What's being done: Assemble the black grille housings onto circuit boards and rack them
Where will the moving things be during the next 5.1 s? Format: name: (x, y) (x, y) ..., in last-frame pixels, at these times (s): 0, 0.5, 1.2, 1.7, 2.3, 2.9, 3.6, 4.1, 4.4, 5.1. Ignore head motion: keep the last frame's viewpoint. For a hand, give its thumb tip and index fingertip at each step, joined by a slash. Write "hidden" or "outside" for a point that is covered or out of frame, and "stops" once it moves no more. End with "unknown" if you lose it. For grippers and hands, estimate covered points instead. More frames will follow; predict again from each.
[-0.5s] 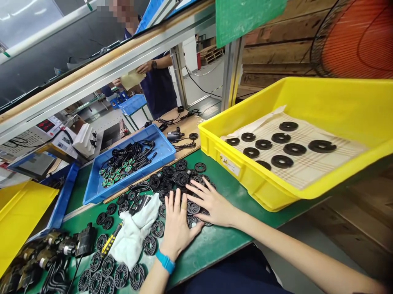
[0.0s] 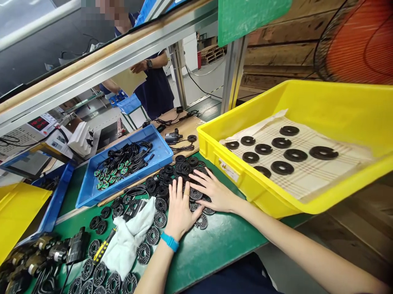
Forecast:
pale green cloth: (129, 237) (129, 237) (141, 222) (130, 234) (135, 237) (116, 222) (149, 278) (195, 234) (197, 231) (203, 228)
left hand: (200, 204)/(189, 181) (184, 191)/(180, 176) (137, 233)/(124, 216) (126, 244)/(130, 237) (139, 213)/(135, 206) (100, 224)/(97, 216) outside (263, 275)/(250, 233) (277, 254)/(252, 216) (297, 243)/(257, 203)
right hand: (198, 199)/(186, 184) (202, 196)/(189, 182) (185, 208)/(175, 201) (144, 224)/(138, 228) (144, 230)/(142, 232) (103, 202)/(101, 202) outside/(139, 287) (256, 261)/(239, 238) (284, 219)/(290, 208) (277, 188)/(277, 189)

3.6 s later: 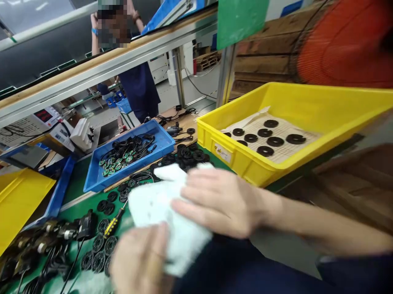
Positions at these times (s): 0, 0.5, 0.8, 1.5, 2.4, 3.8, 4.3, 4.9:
pale green cloth: (169, 216) (201, 204) (203, 202) (207, 200) (230, 197) (226, 202) stops
heap of black round grilles: (187, 158) (187, 158) (187, 158) (187, 158) (187, 158) (185, 166) stops
left hand: (162, 240)/(165, 222) (254, 222)/(243, 197) (264, 210)/(245, 187) (279, 202)/(248, 177) (203, 203)/(208, 198) (200, 190)/(204, 180) (192, 194)/(196, 185) (148, 197)/(139, 196)
right hand: (185, 209)/(170, 204) (249, 220)/(235, 203) (268, 177)/(272, 166) (263, 152)/(263, 154) (205, 204)/(196, 192) (208, 212)/(195, 196) (200, 206)/(195, 196) (184, 198)/(177, 193)

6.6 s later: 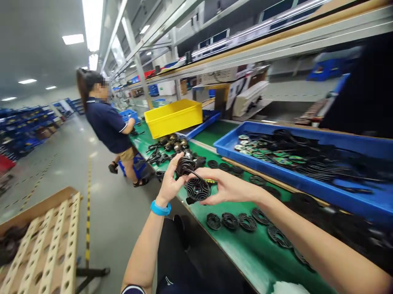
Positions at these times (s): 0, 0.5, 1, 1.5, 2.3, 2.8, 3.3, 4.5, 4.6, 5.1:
black pump with grille and coiled cord: (193, 182) (133, 213) (122, 224) (120, 227) (129, 219) (130, 221) (131, 219) (130, 225) stops
left hand: (188, 173)/(183, 155) (132, 219)/(123, 201) (128, 231)/(113, 214) (121, 235)/(106, 222) (135, 240)/(131, 237) (137, 241)/(135, 251) (135, 244)/(139, 249) (129, 238)/(125, 231) (129, 239)/(126, 232) (112, 247)/(121, 243)
right hand: (198, 202)/(187, 183) (137, 225)/(130, 210) (125, 234)/(120, 217) (125, 232)/(118, 219) (135, 228)/(123, 224) (135, 227)/(123, 223) (137, 224)/(124, 225) (135, 234)/(122, 234) (135, 234)/(123, 234) (136, 231)/(125, 225)

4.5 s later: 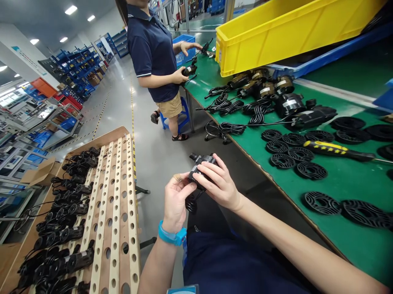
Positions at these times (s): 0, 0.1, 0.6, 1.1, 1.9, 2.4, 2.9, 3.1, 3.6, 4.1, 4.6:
black pump with grille and coiled cord: (201, 171) (202, 172) (199, 173) (188, 172) (141, 182) (103, 210) (75, 228) (81, 231) (84, 231) stops
left hand: (197, 184)/(190, 175) (197, 184)/(190, 176) (177, 185)/(185, 184) (188, 189)/(185, 182) (148, 200)/(134, 197) (102, 234)/(110, 226) (68, 243)/(60, 238) (76, 243)/(68, 235) (79, 247)/(72, 242) stops
right hand: (203, 181)/(191, 178) (203, 182)/(191, 178) (200, 178)/(194, 170) (190, 180)/(183, 170) (142, 184)/(136, 173) (105, 213)/(101, 204) (78, 233)/(74, 226) (84, 236)/(77, 230) (88, 236)/(78, 234) (91, 233)/(79, 233) (92, 233)/(80, 232)

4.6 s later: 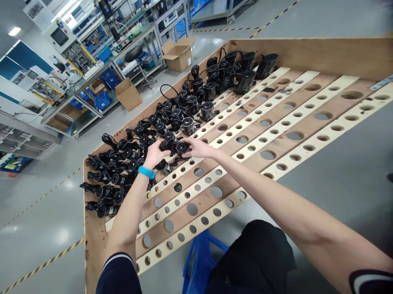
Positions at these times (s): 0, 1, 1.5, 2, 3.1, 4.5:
left hand: (169, 152)/(167, 141) (165, 152)/(161, 147) (169, 152)/(164, 150) (170, 151)/(172, 133) (184, 151)/(176, 140) (167, 145)/(163, 136)
right hand: (182, 156)/(176, 143) (181, 155)/(176, 141) (181, 157)/(178, 142) (181, 155)/(174, 140) (193, 131)/(191, 132) (182, 157)/(177, 143)

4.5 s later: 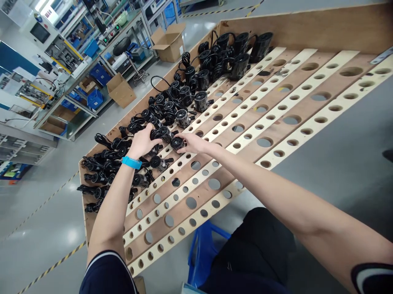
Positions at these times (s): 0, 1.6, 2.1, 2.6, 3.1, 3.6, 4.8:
left hand: (161, 141)/(156, 132) (284, 158)/(269, 139) unknown

